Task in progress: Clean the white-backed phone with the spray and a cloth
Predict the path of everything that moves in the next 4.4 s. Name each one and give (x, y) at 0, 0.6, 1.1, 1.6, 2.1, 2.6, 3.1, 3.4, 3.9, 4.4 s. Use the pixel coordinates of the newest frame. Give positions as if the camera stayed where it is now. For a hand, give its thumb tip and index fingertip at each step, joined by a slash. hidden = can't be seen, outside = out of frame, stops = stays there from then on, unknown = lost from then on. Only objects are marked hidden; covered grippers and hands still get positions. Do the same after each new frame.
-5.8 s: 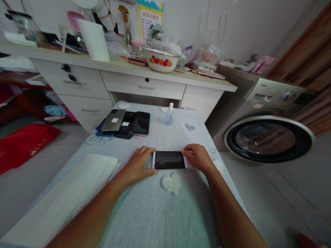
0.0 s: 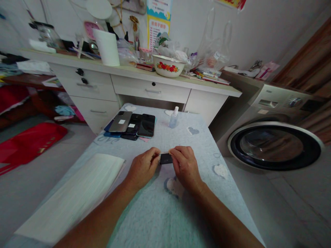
white smartphone with black screen: (169, 158) (166, 159) (163, 161) (168, 159) (165, 159) (164, 161) (170, 158) (163, 161) (169, 159) (171, 158)
right hand: (174, 156)/(168, 152) (170, 157)/(164, 155) (164, 160)/(158, 156) (172, 156)/(166, 154) (169, 157)/(163, 154) (167, 158)/(161, 155) (174, 156)/(170, 154) (164, 160)/(158, 156) (172, 155)/(168, 153) (176, 155)/(172, 153)

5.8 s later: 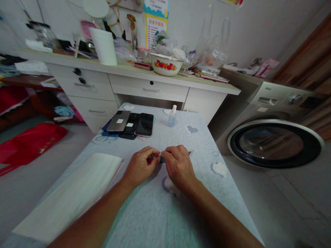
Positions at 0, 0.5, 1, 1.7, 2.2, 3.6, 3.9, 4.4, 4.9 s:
white smartphone with black screen: (163, 159) (164, 159) (173, 157) (163, 159) (173, 156) stops
right hand: (166, 157)/(160, 156) (166, 156)/(162, 155) (182, 153)/(178, 152) (165, 157)/(160, 155) (185, 152)/(179, 151) (193, 148)/(191, 148) (192, 152)/(190, 152) (193, 151)/(191, 150) (192, 153)/(190, 153)

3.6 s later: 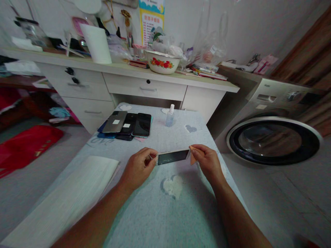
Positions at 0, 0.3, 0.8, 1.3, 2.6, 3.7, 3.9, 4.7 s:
white smartphone with black screen: (173, 156) (173, 157) (173, 156) (173, 156) (173, 156) (168, 160) (164, 162) (173, 159)
right hand: (191, 149)/(190, 148) (191, 153)/(189, 152) (192, 151)/(190, 150) (191, 153)/(189, 153) (192, 151)/(190, 150) (173, 159)/(167, 156) (167, 163)/(161, 159) (183, 157)/(176, 154)

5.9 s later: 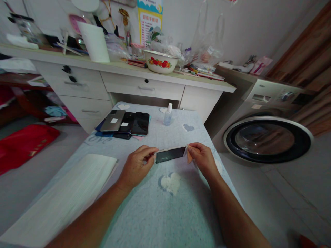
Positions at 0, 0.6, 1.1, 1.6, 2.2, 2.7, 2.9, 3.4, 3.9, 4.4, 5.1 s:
white smartphone with black screen: (171, 154) (171, 154) (171, 154) (174, 150) (173, 153) (164, 156) (164, 157) (162, 158) (166, 156) (157, 160) (163, 158)
small orange cloth: (189, 156) (190, 154) (188, 159) (193, 151) (187, 146) (171, 155) (170, 155) (172, 154) (173, 153) (170, 151) (170, 154)
left hand: (155, 156)/(160, 152) (155, 156)/(159, 152) (155, 155)/(159, 153) (155, 157)/(159, 154) (157, 161)/(160, 158) (159, 163)/(162, 154) (160, 162)/(163, 156) stops
right hand: (188, 148)/(187, 148) (189, 147)/(188, 146) (187, 153)/(185, 154) (193, 144)/(192, 142) (191, 148)/(187, 145) (178, 158)/(171, 153) (176, 161)/(169, 155) (174, 163)/(166, 157) (178, 160)/(171, 154) (167, 168)/(159, 161) (175, 163)/(167, 157)

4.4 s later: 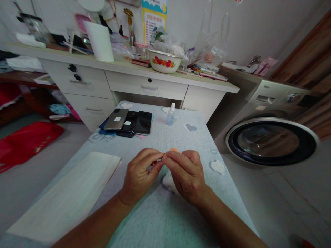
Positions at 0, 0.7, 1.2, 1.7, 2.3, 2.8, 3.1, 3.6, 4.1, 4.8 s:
white smartphone with black screen: (160, 159) (167, 157) (167, 158) (170, 154) (167, 153) (167, 153) (171, 152) (168, 151) (166, 150) (169, 153)
small orange cloth: (173, 150) (173, 153) (178, 152) (183, 151) (177, 159) (177, 158) (182, 153) (180, 151) (181, 153) (179, 148)
left hand: (163, 162)/(166, 158) (162, 161)/(166, 157) (162, 162)/(166, 157) (161, 160)/(164, 155) (156, 154)/(158, 150) (156, 153)/(158, 148) (159, 155)/(161, 150) (156, 155)/(157, 149) (153, 152)/(156, 143) (157, 156)/(162, 148)
right hand: (171, 167)/(163, 160) (178, 162)/(171, 156) (180, 162)/(174, 156) (186, 155)/(182, 149) (179, 153)/(176, 150) (179, 152)/(177, 148) (184, 149)/(180, 146) (182, 150)/(178, 148) (181, 151)/(178, 149) (182, 151)/(176, 145)

